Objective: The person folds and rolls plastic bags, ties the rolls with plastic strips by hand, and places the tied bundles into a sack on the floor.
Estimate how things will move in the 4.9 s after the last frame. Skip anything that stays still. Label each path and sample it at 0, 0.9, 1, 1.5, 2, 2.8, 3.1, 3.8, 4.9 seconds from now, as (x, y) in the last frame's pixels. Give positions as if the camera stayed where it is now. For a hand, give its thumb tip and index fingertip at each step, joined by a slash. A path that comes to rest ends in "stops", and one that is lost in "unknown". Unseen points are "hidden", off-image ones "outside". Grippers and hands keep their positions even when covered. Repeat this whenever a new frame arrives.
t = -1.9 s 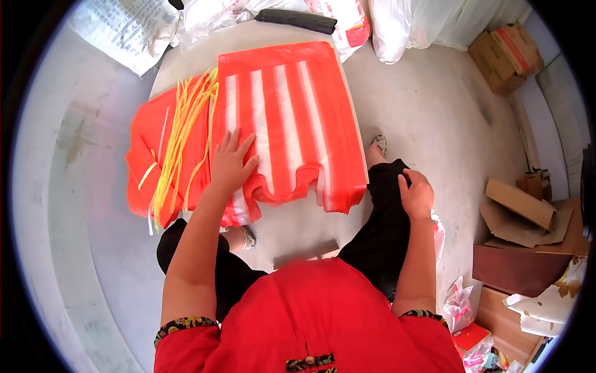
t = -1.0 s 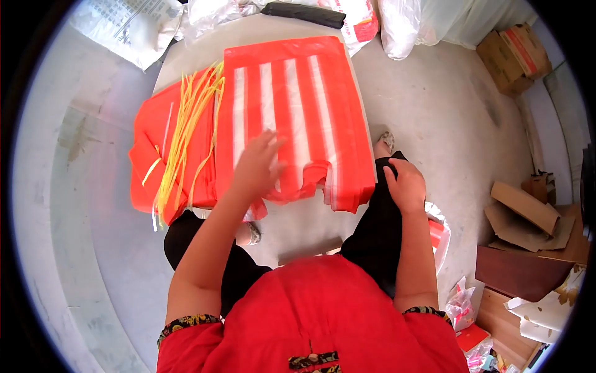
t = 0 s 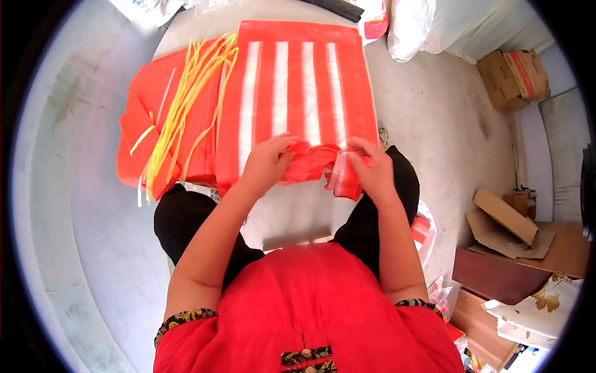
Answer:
red and white striped plastic bag: (294, 104) (290, 100) (288, 100) (285, 101) (284, 104) (274, 102) (284, 90) (289, 89) (297, 98)
left hand: (289, 153)/(292, 145) (250, 127)/(253, 117) (223, 122)/(228, 114) (227, 126)/(225, 119) (235, 153)/(224, 130) (230, 141)/(235, 139) (246, 135)/(234, 134) (282, 147)/(292, 136) (287, 135)/(290, 137)
right hand: (352, 154)/(354, 140) (304, 134)/(305, 129) (306, 130)/(307, 126) (309, 125)/(305, 124) (308, 140)/(304, 137) (251, 169)/(238, 159) (290, 128)/(293, 110) (303, 132)/(304, 121) (380, 131)/(377, 122)

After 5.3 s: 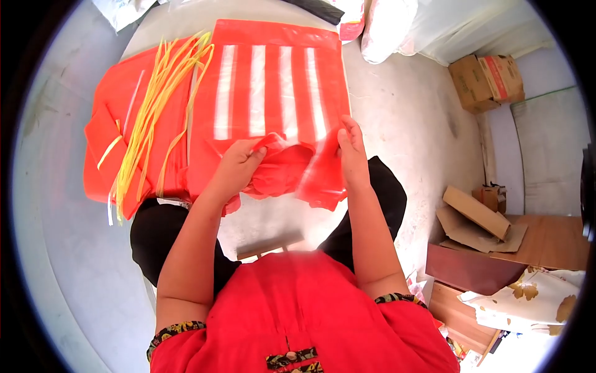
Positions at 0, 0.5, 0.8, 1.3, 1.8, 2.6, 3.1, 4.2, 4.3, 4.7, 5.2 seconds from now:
red and white striped plastic bag: (274, 107) (272, 106) (267, 104) (262, 96) (263, 90) (267, 90) (266, 91) (255, 115) (254, 116) (254, 117) (258, 120)
left hand: (265, 147)/(273, 147) (263, 174)/(278, 160) (262, 175)/(278, 161) (265, 176)/(278, 163) (272, 165)/(280, 156) (268, 147)/(265, 145) (265, 145)/(263, 140) (220, 169)/(218, 164) (217, 169)/(214, 163) (210, 156)/(207, 147) (211, 150)/(203, 149)
right hand: (340, 131)/(342, 118) (336, 201)/(343, 171) (322, 161)/(315, 142) (288, 134)/(282, 125) (277, 146)/(271, 127) (289, 134)/(282, 125) (281, 159)/(275, 146) (289, 162)/(282, 162) (286, 152)/(284, 152) (282, 133)/(281, 130) (322, 155)/(324, 137)

